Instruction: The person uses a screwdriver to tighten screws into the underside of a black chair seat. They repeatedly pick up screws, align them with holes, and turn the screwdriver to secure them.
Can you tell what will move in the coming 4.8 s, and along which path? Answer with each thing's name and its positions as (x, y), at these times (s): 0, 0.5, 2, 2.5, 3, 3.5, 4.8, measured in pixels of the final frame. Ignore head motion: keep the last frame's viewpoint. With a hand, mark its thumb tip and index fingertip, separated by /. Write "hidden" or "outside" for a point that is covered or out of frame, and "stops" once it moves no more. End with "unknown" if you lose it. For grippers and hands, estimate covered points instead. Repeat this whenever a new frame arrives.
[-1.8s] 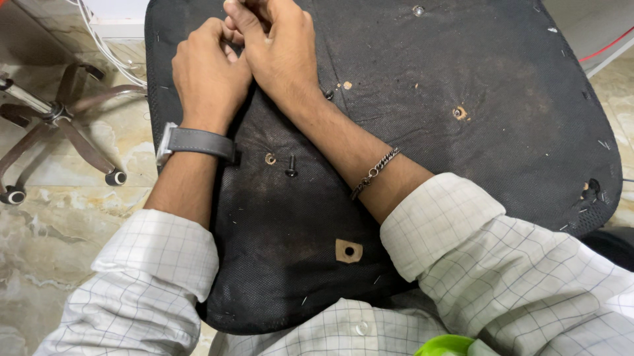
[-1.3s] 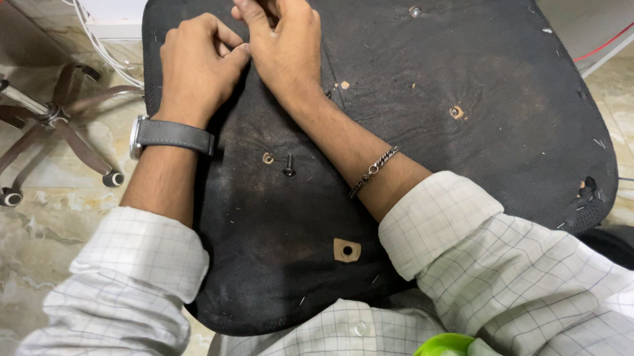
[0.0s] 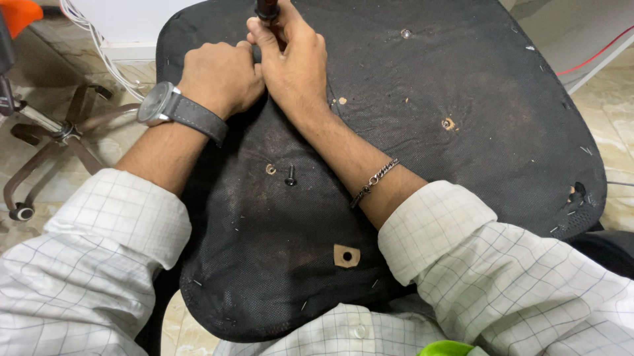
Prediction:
red and black screwdriver: (267, 12) (267, 15) (271, 13) (274, 9) (274, 13) (276, 10) (496, 11)
black chair seat: (368, 144) (368, 144) (368, 144) (368, 144) (368, 144) (368, 144) (348, 154)
left hand: (258, 64)/(238, 64) (248, 64)/(240, 68) (250, 71)/(232, 66) (260, 57)/(238, 60) (252, 65)/(233, 51) (240, 56)/(228, 73) (311, 86)/(296, 86)
right hand: (253, 21)/(258, 16) (252, 22)/(256, 19) (252, 17)/(260, 17) (254, 20)/(262, 19) (254, 21)/(261, 19) (255, 15)/(259, 18) (460, 8)/(452, 24)

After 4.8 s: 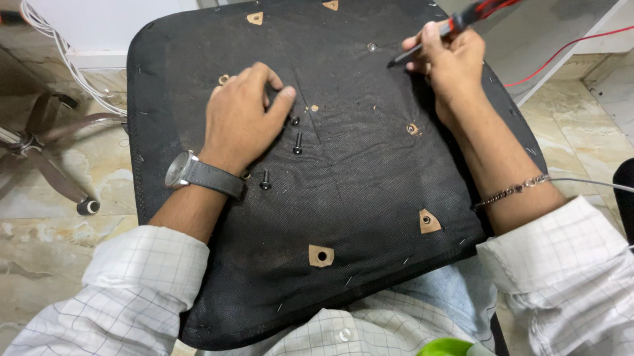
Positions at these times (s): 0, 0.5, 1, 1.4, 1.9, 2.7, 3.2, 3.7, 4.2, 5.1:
red and black screwdriver: (458, 23) (309, 25) (367, 43) (357, 37) (351, 24) (368, 51) (391, 47) (388, 47) (456, 11) (457, 2)
black chair seat: (328, 158) (336, 163) (329, 155) (330, 155) (328, 155) (321, 175) (325, 169) stops
black screw: (267, 95) (294, 146) (294, 146) (294, 146) (294, 146) (294, 146) hidden hidden hidden hidden
shiny metal screw: (372, 46) (372, 46) (372, 46) (372, 46) (372, 46) (372, 46) (372, 46) (372, 46) (372, 46) (398, 62)
left hand: (289, 92)/(274, 91) (248, 96)/(234, 80) (270, 88)/(242, 72) (268, 92)/(244, 72) (268, 92)/(244, 74) (283, 88)/(260, 69) (400, 94)/(388, 54) (400, 91)/(390, 61) (402, 89)/(398, 59) (401, 68)/(389, 63)
right hand: (426, 20)/(419, 34) (282, 39)/(289, 48) (396, 51)/(396, 37) (382, 44)/(382, 28) (376, 33)/(382, 27) (394, 65)/(401, 49) (418, 59)/(408, 48) (413, 54)/(407, 48) outside/(442, 9) outside

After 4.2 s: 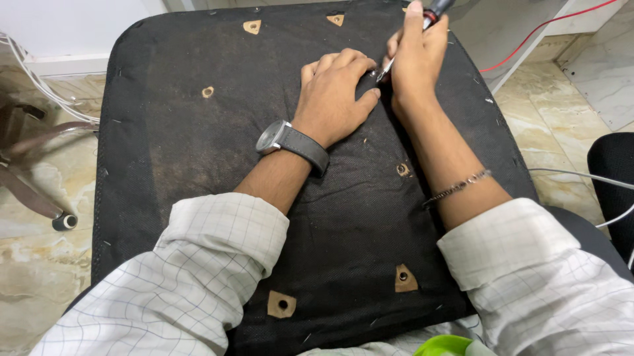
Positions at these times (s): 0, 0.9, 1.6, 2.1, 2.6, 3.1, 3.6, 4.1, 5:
red and black screwdriver: (426, 20) (427, 11) (406, 10) (389, 8) (388, 12) (381, 16) (387, 16) (378, 15) (391, 13)
left hand: (377, 96)/(372, 67) (375, 75)/(364, 70) (371, 78)/(371, 69) (370, 78)/(368, 67) (367, 74)/(367, 64) (368, 72)/(365, 62) (368, 75)/(365, 68) (363, 77)/(366, 66) (358, 71)/(366, 62)
right hand: (413, 2)/(413, 17) (414, 1)/outside (394, 15)/(387, 39) (371, 24)/(379, 46) (370, 26)/(380, 43) (365, 29)/(373, 33) (371, 27)/(377, 36) (366, 29)/(381, 45) (376, 29)/(384, 38)

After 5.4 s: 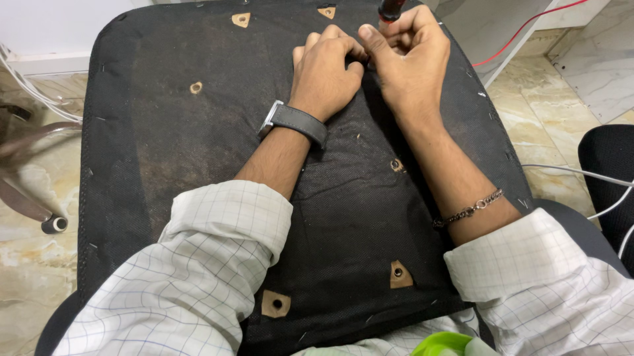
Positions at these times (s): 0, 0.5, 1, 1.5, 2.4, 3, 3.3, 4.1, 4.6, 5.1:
red and black screwdriver: (390, 12) (390, 10) (394, 8) (405, 7) (368, 10) (388, 8) (390, 9) (379, 11) (387, 9) (398, 4)
right hand: (367, 26)/(387, 34) (373, 21)/(377, 34) (382, 20)/(374, 28) (384, 20)/(372, 20) (361, 31)/(364, 37) (383, 19)/(372, 26) (374, 22)/(382, 26) (366, 25)/(378, 35) (371, 23)/(378, 33) (379, 20)/(376, 27)

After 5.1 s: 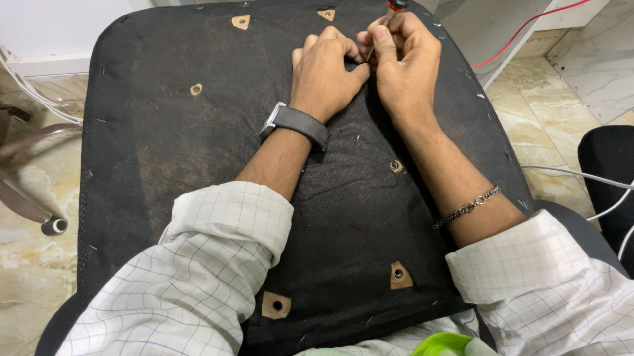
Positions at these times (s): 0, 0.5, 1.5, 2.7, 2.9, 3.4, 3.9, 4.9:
red and black screwdriver: (396, 7) (389, 9) (379, 11) (426, 5) (429, 7) (425, 7) (413, 14) (414, 10)
right hand: (377, 23)/(374, 29) (375, 26)/(381, 38) (372, 34)/(370, 38) (406, 9)/(399, 5) (413, 14)/(401, 11) (407, 14)/(398, 12) (393, 16)/(382, 20) (395, 13)/(387, 20)

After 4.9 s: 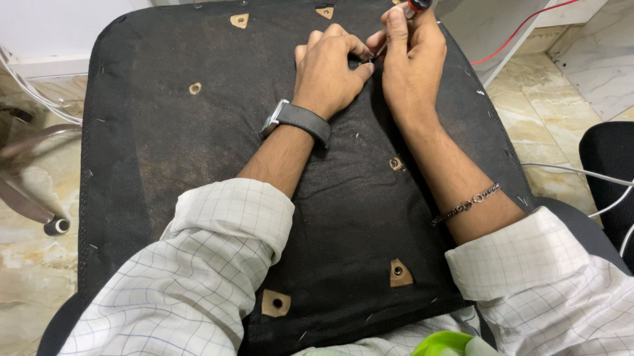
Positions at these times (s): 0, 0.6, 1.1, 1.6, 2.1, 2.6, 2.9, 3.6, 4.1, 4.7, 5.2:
red and black screwdriver: (414, 8) (389, 4) (388, 3) (393, 6) (395, 7) (395, 5) (413, 10) (415, 9) (391, 7) (380, 8) (385, 8)
right hand: (394, 10)/(387, 17) (372, 20)/(391, 29) (373, 24)/(378, 33) (374, 19)/(381, 32) (376, 19)/(387, 31) (384, 15)/(372, 23) (388, 14)/(390, 21) (384, 20)/(392, 16) (368, 18)/(381, 27) (361, 21)/(374, 31) (373, 21)/(375, 31)

